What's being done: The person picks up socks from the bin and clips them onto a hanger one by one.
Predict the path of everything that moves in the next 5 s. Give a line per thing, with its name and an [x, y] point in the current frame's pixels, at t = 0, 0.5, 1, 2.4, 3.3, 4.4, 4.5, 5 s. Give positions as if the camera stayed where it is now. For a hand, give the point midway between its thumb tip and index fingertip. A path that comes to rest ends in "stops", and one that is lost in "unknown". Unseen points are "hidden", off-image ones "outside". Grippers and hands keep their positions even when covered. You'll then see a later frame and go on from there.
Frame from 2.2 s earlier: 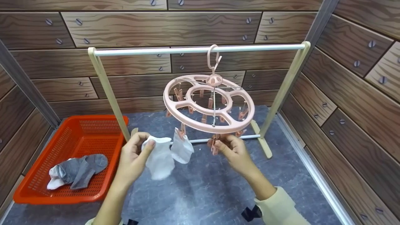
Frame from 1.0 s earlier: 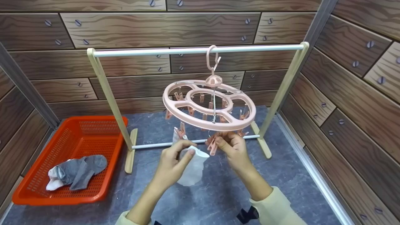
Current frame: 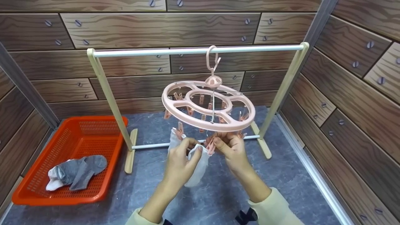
white sock: [199, 167] [204, 168] [204, 167] [209, 165] [197, 160] stops
left hand: [206, 149] [211, 149] [211, 148] [212, 133] [206, 132] [213, 135] [215, 136] [220, 136]
right hand: [219, 140] [219, 141] [217, 140] [215, 146] [243, 134] [239, 126] [237, 127] [228, 130]

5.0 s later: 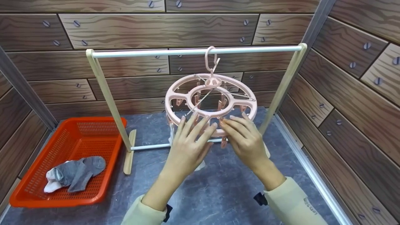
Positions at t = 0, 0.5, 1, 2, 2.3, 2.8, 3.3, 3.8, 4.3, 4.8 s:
left hand: [219, 137] [211, 132] [208, 132] [207, 134] [207, 133] [208, 134] [207, 134] [201, 136] [146, 142] [101, 154]
right hand: [228, 130] [222, 133] [230, 146] [217, 146] [216, 148] [218, 146] stops

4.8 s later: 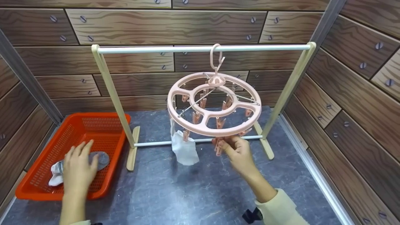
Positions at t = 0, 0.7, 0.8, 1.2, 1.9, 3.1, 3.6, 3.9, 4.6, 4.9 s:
gray sock: [100, 161] [97, 162] [97, 162] [94, 159] [93, 159] [107, 165] [105, 165] [117, 155] [168, 166] [176, 170]
left hand: [105, 149] [101, 164] [101, 163] [97, 166] [94, 158] [116, 162] [115, 165] [126, 153] [177, 156] [189, 155]

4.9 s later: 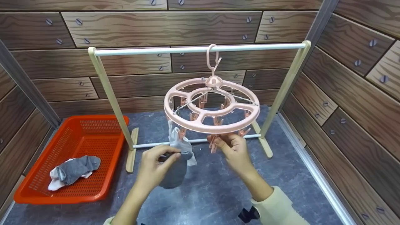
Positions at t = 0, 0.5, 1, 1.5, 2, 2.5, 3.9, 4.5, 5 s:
gray sock: [175, 170] [187, 167] [195, 167] [199, 165] [200, 164] [203, 164] [201, 156] stops
left hand: [187, 155] [201, 153] [210, 153] [213, 151] [214, 151] [213, 147] [205, 132] [201, 133] [205, 135]
right hand: [218, 140] [217, 139] [216, 140] [215, 140] [215, 141] [215, 142] [229, 144] [249, 119] [244, 126]

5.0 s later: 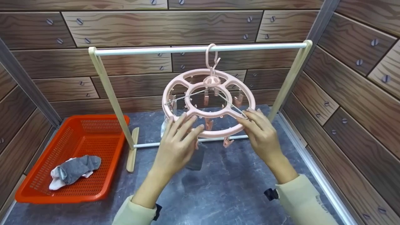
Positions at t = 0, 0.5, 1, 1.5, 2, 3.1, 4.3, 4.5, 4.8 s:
gray sock: [78, 168] [78, 168] [78, 168] [78, 168] [78, 168] [78, 168] [88, 162] stops
left hand: [205, 135] [215, 136] [209, 134] [206, 133] [206, 133] [179, 132] [97, 161] [94, 164] [89, 168]
right hand: [244, 126] [238, 131] [233, 135] [222, 145] [214, 146] stops

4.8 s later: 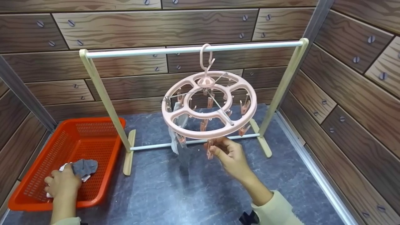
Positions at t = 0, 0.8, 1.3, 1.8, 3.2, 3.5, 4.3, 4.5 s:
gray sock: [83, 167] [83, 169] [84, 166] [90, 162] [161, 172] [171, 172] [188, 173] [191, 175]
left hand: [84, 173] [80, 177] [79, 163] [93, 154] [163, 157] [175, 158] [198, 158] [200, 159]

